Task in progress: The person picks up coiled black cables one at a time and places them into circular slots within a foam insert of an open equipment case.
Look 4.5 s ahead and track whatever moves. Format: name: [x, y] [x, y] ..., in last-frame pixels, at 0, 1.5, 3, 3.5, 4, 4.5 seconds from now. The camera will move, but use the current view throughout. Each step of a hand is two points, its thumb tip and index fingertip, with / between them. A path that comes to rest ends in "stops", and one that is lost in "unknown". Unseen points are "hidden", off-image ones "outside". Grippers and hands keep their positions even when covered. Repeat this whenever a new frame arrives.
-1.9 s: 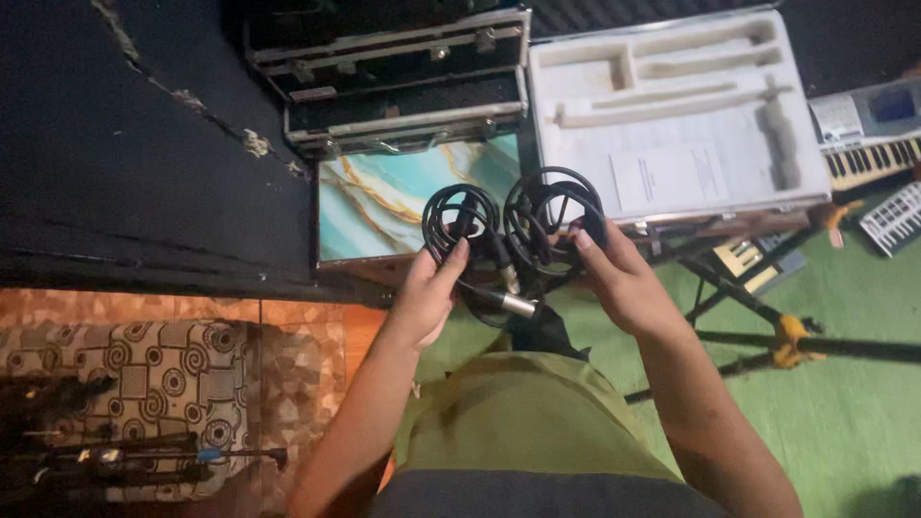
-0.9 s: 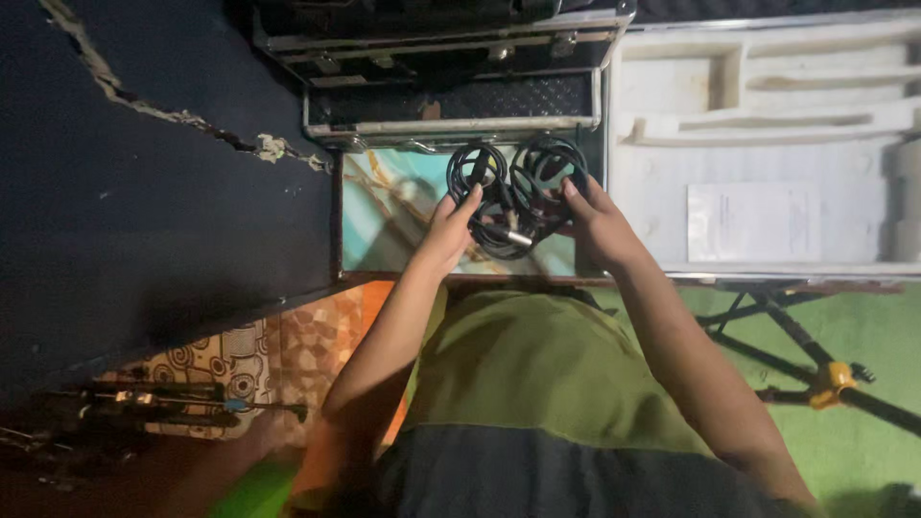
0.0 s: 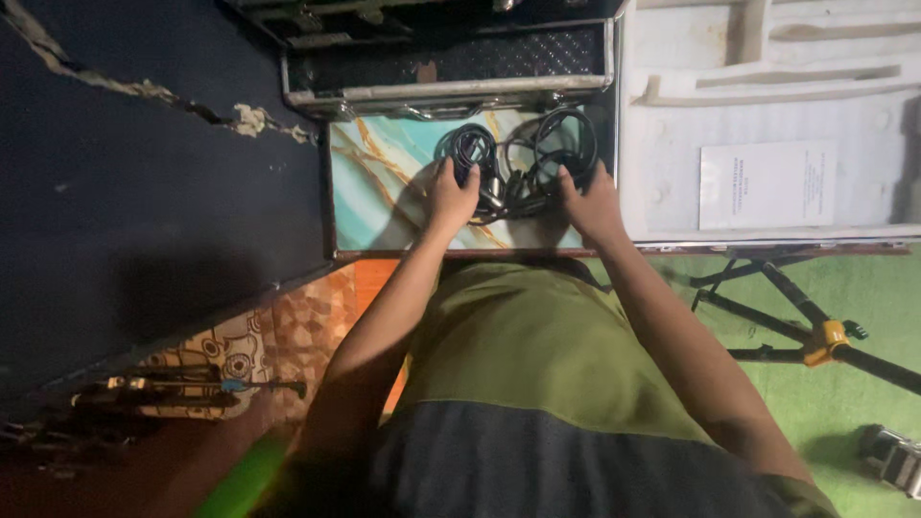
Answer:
coiled black cable with silver connectors: [472, 154] [462, 144] [549, 153] [663, 178] [680, 196] [684, 201]
loosely looped black cable bundle: [554, 155] [533, 149] stops
left hand: [476, 166]/[453, 155] [460, 144]/[450, 143] [525, 159]/[548, 137] [634, 198]/[649, 184] [636, 187]/[652, 195] [636, 181]/[653, 204]
right hand: [562, 173]/[583, 163] [478, 169]/[486, 167] [581, 162]/[578, 148] [686, 189]/[677, 175] [713, 208]/[689, 188] [717, 211]/[684, 207]

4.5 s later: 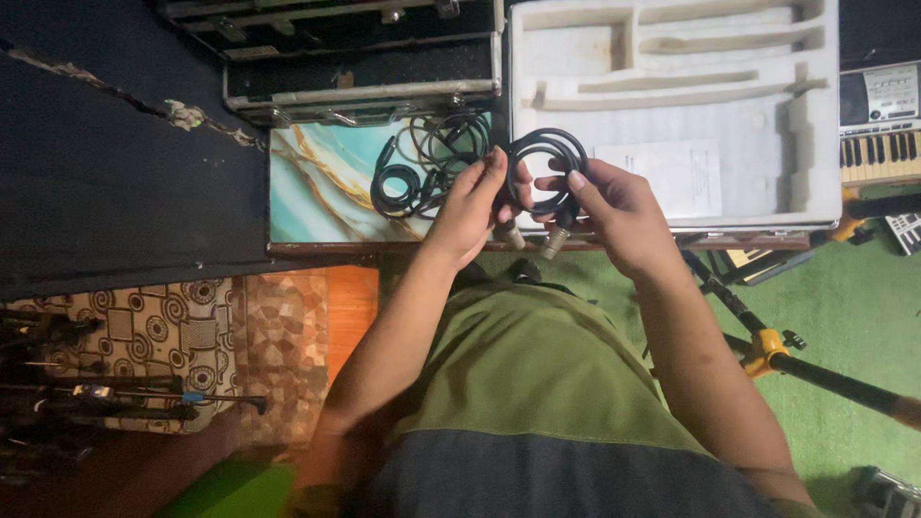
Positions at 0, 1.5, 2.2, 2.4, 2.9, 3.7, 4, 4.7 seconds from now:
coiled black cable with silver connectors: [547, 171] [546, 194] [543, 186] [552, 170] [544, 174] [554, 174] stops
left hand: [498, 152]/[523, 177] [498, 169]/[525, 179] [507, 155]/[524, 171] [510, 139]/[529, 159] [510, 143]/[526, 163] [524, 140]/[545, 165] [515, 142]/[557, 157] [511, 149]/[549, 169]
right hand: [573, 177]/[551, 179] [568, 195]/[566, 183] [576, 183]/[571, 166] [592, 154]/[588, 151] [581, 155]/[575, 141] [588, 153]/[571, 173] [597, 153]/[574, 169] [594, 157]/[569, 163]

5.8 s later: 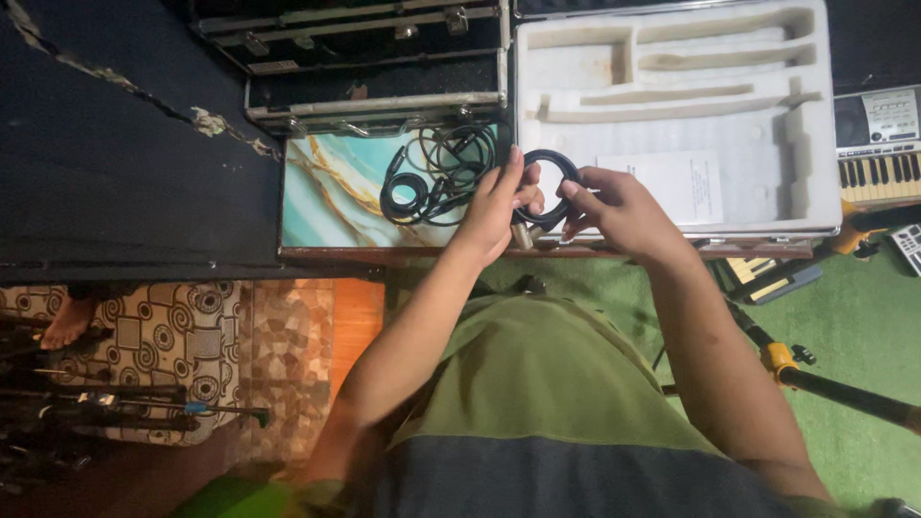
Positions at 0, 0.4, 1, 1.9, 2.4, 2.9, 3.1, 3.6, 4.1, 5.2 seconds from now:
coiled black cable with silver connectors: [545, 187] [548, 180] [561, 182] [555, 127] [572, 96] [574, 61] [568, 59] [556, 71] [559, 68] [557, 84]
left hand: [513, 147]/[538, 178] [517, 149]/[534, 173] [542, 173]/[548, 179] [532, 131]/[537, 145] [552, 107]/[563, 127] [553, 73]/[562, 87] [556, 69]/[549, 80] [552, 80]/[537, 76] [555, 81]/[537, 74] [547, 91]/[540, 96]
right hand: [562, 186]/[558, 200] [572, 178]/[565, 189] [585, 180]/[571, 188] [560, 145]/[590, 120] [583, 110]/[609, 77] [590, 68]/[604, 35] [582, 68]/[595, 37] [568, 86]/[581, 52] [568, 109]/[580, 45] [572, 115]/[577, 64]

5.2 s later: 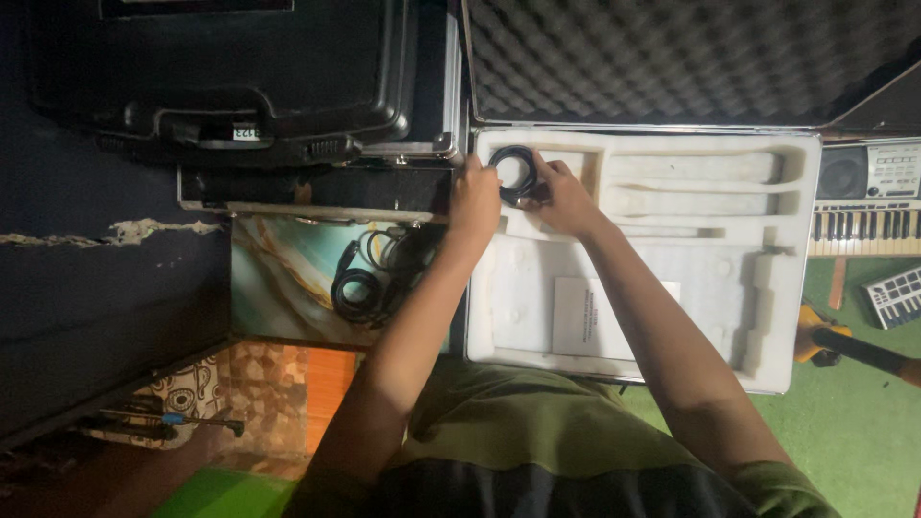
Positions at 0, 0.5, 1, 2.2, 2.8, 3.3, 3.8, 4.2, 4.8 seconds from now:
left hand: [500, 180]/[493, 182] [490, 176]/[488, 152] [515, 191]/[494, 149] [514, 245]/[510, 202] [518, 237]/[507, 206] [519, 241]/[505, 198] [516, 239]/[498, 212] [514, 240]/[492, 221] [516, 244]/[496, 223]
right hand: [525, 207]/[536, 149] [519, 190]/[534, 148] [519, 189]/[543, 153] [537, 248]/[540, 203] [543, 238]/[538, 204] [541, 244]/[544, 200] [544, 237]/[554, 218] [550, 268]/[582, 217] [634, 258]/[655, 242]

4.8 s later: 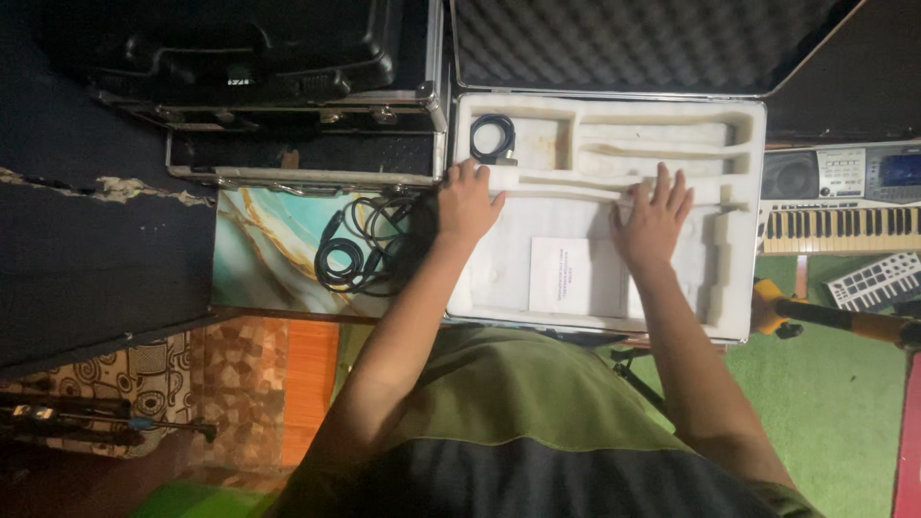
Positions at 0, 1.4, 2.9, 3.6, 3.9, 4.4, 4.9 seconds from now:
coiled black cable with black connectors: [340, 262] [340, 262] [325, 244] [337, 236] [311, 227] [292, 213] [277, 216]
left hand: [504, 194]/[485, 174] [478, 199]/[453, 146] [306, 259]/[272, 228] [288, 244]/[283, 225] [254, 225]/[250, 215] [207, 213]/[223, 199] [188, 197]/[206, 195]
right hand: [615, 210]/[635, 193] [593, 186]/[619, 139] [268, 254]/[247, 225] [292, 237]/[292, 228] [241, 231]/[243, 211] [229, 222]/[251, 205] [202, 223]/[250, 208]

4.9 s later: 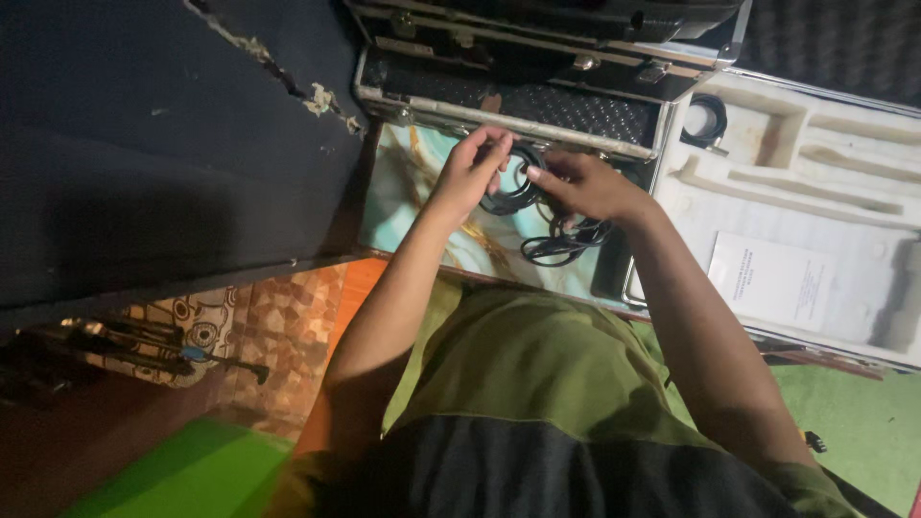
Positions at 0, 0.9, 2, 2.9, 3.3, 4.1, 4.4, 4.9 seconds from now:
coiled black cable with black connectors: [509, 178] [555, 164] [676, 182] [710, 225] [713, 225] [731, 151] [723, 151] [719, 153]
left hand: [506, 143]/[514, 145] [541, 154]/[550, 148] [675, 155]/[683, 167] [716, 211]/[720, 217] [720, 210]/[717, 218] [724, 155]/[706, 158] [724, 147]/[697, 153] [738, 146]/[712, 154]
right hand: [531, 173]/[543, 167] [570, 152]/[579, 155] [707, 173]/[703, 180] [792, 225]/[752, 228] [762, 245]/[754, 225] [770, 149]/[773, 131] [759, 146]/[760, 126] [753, 160]/[749, 148]

